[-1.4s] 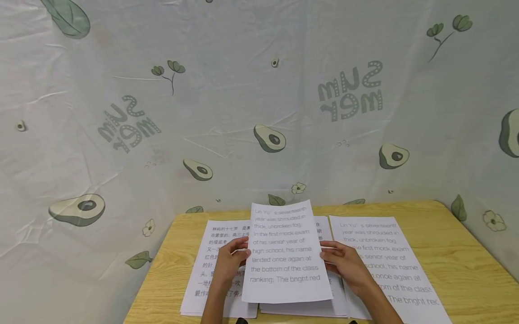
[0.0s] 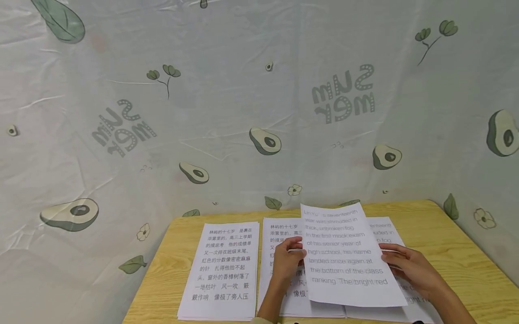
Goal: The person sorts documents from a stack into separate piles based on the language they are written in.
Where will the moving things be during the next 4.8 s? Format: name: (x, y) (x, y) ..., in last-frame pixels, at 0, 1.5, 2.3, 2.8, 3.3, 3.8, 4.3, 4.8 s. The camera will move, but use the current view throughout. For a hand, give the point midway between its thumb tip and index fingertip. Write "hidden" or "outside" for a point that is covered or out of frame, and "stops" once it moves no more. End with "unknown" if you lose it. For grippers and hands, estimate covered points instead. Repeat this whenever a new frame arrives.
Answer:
white sheet with English text: (346, 254) (375, 262) stops
left hand: (309, 244) (336, 247) (282, 246) (268, 247) (268, 252) (270, 254) (271, 251) (273, 250)
right hand: (382, 249) (414, 254) (343, 249) (332, 252) (337, 256) (335, 258) (333, 256) (330, 255)

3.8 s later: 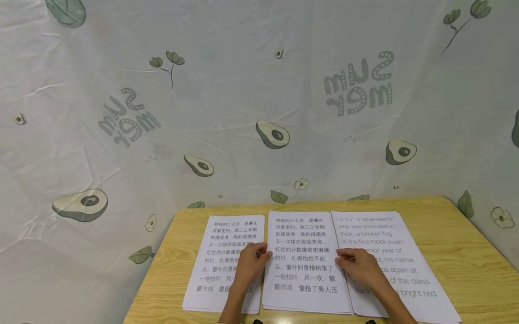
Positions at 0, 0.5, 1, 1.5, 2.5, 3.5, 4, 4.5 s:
white sheet with Chinese text: (304, 258) (304, 258) (304, 257) (303, 253) (302, 249) (264, 249) (242, 253) (229, 256)
left hand: (275, 249) (276, 247) (278, 246) (274, 246) (270, 243) (236, 244) (214, 248) (200, 252)
right hand: (342, 256) (340, 254) (337, 253) (341, 252) (341, 247) (303, 248) (280, 252) (265, 256)

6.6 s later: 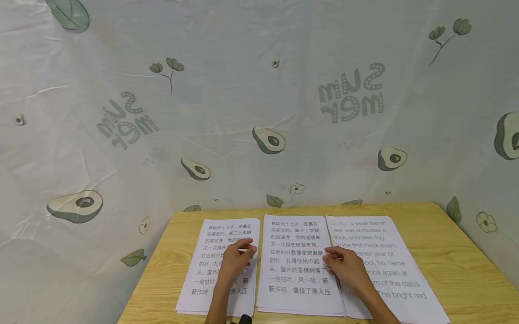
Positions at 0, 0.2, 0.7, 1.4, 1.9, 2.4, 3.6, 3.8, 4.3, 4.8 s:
white sheet with Chinese text: (298, 262) (298, 262) (298, 262) (298, 262) (297, 260) (297, 257) (296, 253) (295, 253) (279, 254) (258, 254)
left hand: (260, 244) (264, 246) (266, 248) (269, 252) (272, 249) (271, 249) (266, 245) (266, 245) (250, 247) (230, 248)
right hand: (328, 254) (332, 255) (335, 257) (333, 257) (331, 254) (333, 255) (335, 249) (335, 250) (317, 251) (296, 252)

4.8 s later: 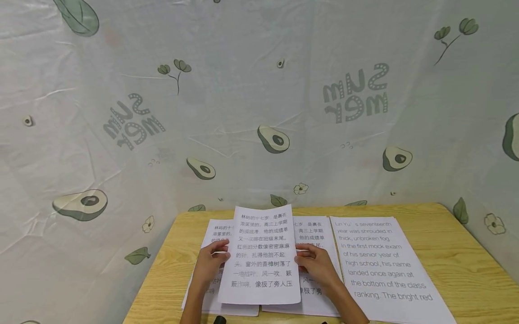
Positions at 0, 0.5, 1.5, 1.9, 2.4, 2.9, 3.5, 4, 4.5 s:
white sheet with Chinese text: (262, 254) (240, 254) (229, 252) (227, 257) stops
white sheet with Chinese text: (307, 263) (307, 263) (307, 263) (307, 263) (307, 263) (307, 263) (307, 263) (299, 252) (301, 254)
left hand: (234, 248) (214, 249) (204, 252) (202, 248) (229, 243) (259, 245) (271, 248) (272, 251) (273, 252)
right hand: (300, 252) (278, 254) (263, 255) (268, 256) (295, 254) (326, 251) (337, 254) stops

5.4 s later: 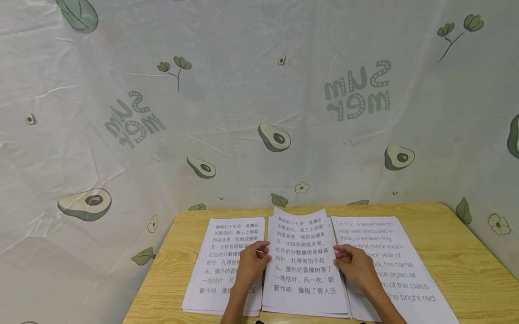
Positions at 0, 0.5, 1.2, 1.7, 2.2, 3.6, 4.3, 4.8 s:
white sheet with Chinese text: (303, 259) (302, 252) (283, 253) (254, 254) (237, 257) (231, 263) stops
left hand: (276, 251) (272, 246) (256, 246) (228, 249) (210, 251) (215, 247) (264, 246) (273, 249)
right hand: (339, 255) (341, 249) (323, 248) (292, 251) (273, 253) (287, 256) (339, 252) (342, 255)

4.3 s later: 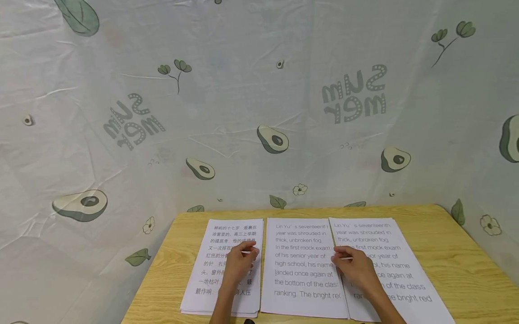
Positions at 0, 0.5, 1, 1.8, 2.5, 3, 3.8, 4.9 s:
white sheet with English text: (302, 265) (303, 262) (303, 261) (301, 260) (300, 254) (303, 253) (354, 259) (384, 265)
left hand: (262, 247) (271, 251) (273, 253) (272, 251) (268, 246) (271, 246) (316, 248) (349, 253)
right hand: (337, 253) (339, 256) (337, 258) (336, 256) (339, 249) (343, 246) (390, 253) (421, 263)

